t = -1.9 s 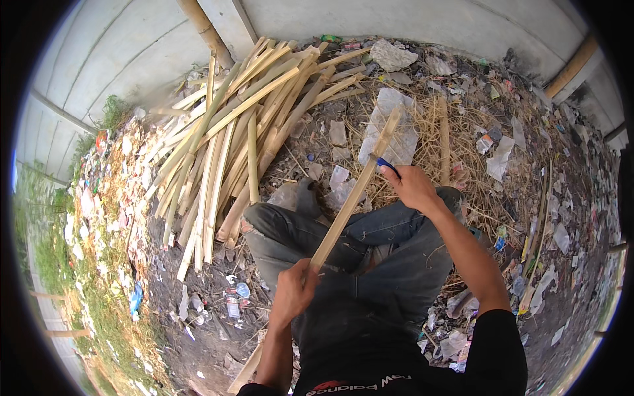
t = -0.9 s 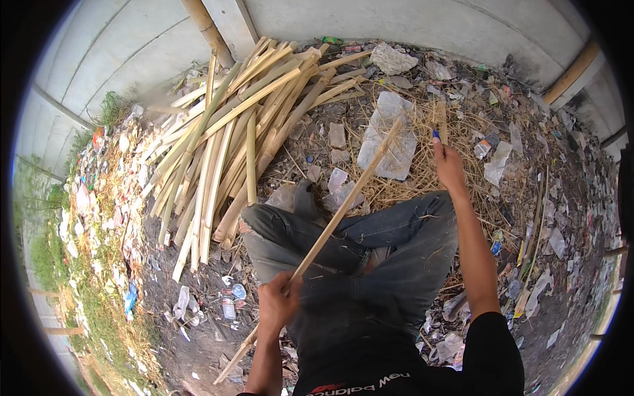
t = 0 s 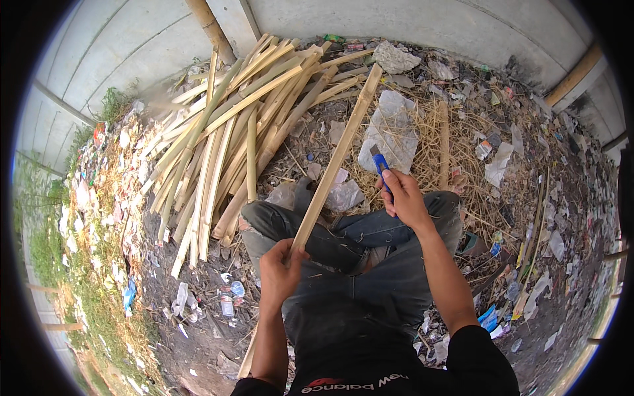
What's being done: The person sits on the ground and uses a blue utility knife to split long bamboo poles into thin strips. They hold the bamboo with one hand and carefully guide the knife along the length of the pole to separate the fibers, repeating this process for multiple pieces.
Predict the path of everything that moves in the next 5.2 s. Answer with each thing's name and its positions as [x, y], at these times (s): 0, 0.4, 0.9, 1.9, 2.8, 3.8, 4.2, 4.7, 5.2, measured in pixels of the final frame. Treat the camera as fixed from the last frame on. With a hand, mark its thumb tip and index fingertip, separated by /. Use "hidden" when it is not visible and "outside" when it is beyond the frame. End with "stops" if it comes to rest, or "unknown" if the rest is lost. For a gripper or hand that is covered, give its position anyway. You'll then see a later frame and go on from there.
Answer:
long bamboo strip: [307, 228] [311, 226] [313, 256] [310, 237] [306, 245] [318, 231] [311, 239] [309, 249] [308, 241]
blue utility knife: [382, 167] [338, 221] [391, 157] [329, 236] [374, 174] [343, 223] [377, 166] [424, 139] [376, 168]
left hand: [301, 246]/[300, 243] [306, 239]/[308, 240] [306, 264]/[302, 263] [307, 251]/[305, 250] [301, 261]/[300, 257] [311, 251]/[303, 256] [306, 255]/[295, 264] [294, 268]/[285, 274] [300, 260]/[290, 269]
right hand: [385, 171]/[379, 188] [337, 228]/[349, 228] [384, 159]/[398, 177] [333, 233]/[351, 233] [367, 186]/[380, 197] [340, 230]/[357, 231] [366, 181]/[381, 193] [421, 137]/[426, 157] [373, 172]/[386, 184]

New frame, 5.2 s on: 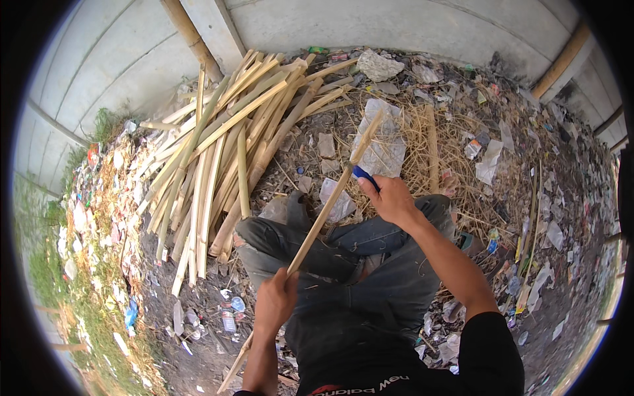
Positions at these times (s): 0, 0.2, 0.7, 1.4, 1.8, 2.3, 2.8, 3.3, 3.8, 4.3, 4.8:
long bamboo strip: [302, 253] [298, 259] [296, 262] [294, 269] [305, 282] [300, 268] [301, 272] [309, 275] [307, 263] [298, 264] [293, 267]
blue utility knife: [365, 177] [365, 176] [346, 199] [366, 171] [441, 126] [375, 165] [401, 144] [398, 149] [359, 177] [339, 223] [341, 213]
left hand: [296, 273]/[287, 282] [295, 277]/[285, 286] [293, 279]/[284, 289] [293, 284]/[285, 291] [287, 308]/[278, 313] [291, 289]/[281, 298] [290, 292]/[280, 299] [306, 291]/[301, 285] [331, 225]/[327, 202] [324, 227]/[324, 210] [321, 231]/[324, 216]
right hand: [361, 182]/[376, 193] [360, 184]/[373, 194] [347, 199]/[361, 201] [361, 175]/[379, 180] [438, 132]/[439, 148] [367, 175]/[369, 161] [383, 148]/[384, 149] [378, 154]/[389, 140] [345, 185]/[353, 178] [333, 229]/[355, 227] [334, 222]/[353, 211]

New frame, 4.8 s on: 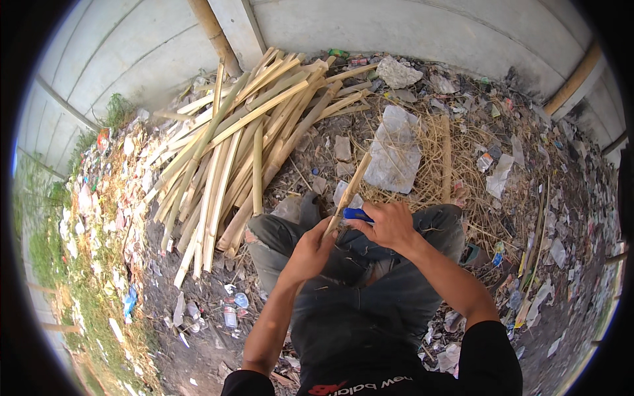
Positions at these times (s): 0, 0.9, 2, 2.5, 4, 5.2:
long bamboo strip: [305, 265] [303, 276] [304, 270] [308, 262] [293, 276] [282, 279]
blue utility knife: [357, 215] [366, 237] [425, 172] [397, 191] [367, 215] [364, 218]
left hand: [336, 231]/[340, 216] [345, 250]/[357, 227] [344, 238]/[348, 218] [337, 227]/[330, 206] [336, 231]/[335, 214] [335, 240]/[334, 220]
right hand: [349, 223]/[368, 214] [368, 235]/[358, 222] [408, 167]/[404, 173] [393, 192]/[394, 199] [362, 221]/[362, 205] [368, 221]/[372, 206]

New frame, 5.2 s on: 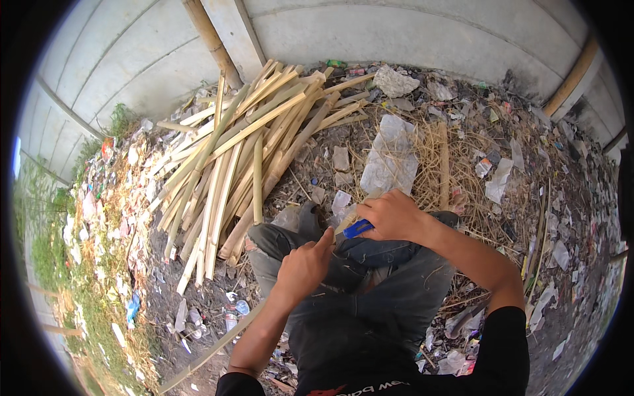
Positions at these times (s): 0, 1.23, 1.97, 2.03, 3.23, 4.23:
long bamboo strip: [279, 287] [300, 277] [339, 241] [337, 241] [326, 233] [330, 228]
blue utility knife: [359, 228] [370, 210] [407, 162] [399, 168] [356, 211] [336, 256]
left hand: [330, 250]/[329, 230] [339, 242]/[336, 217] [312, 293]/[310, 276] [316, 287]/[315, 269] [321, 271]/[311, 248] [324, 266]/[319, 246]
right hand: [362, 231]/[366, 217] [348, 213]/[348, 205] [390, 146]/[382, 145] [375, 159]/[369, 156] [337, 229]/[354, 233] [330, 255]/[353, 254]

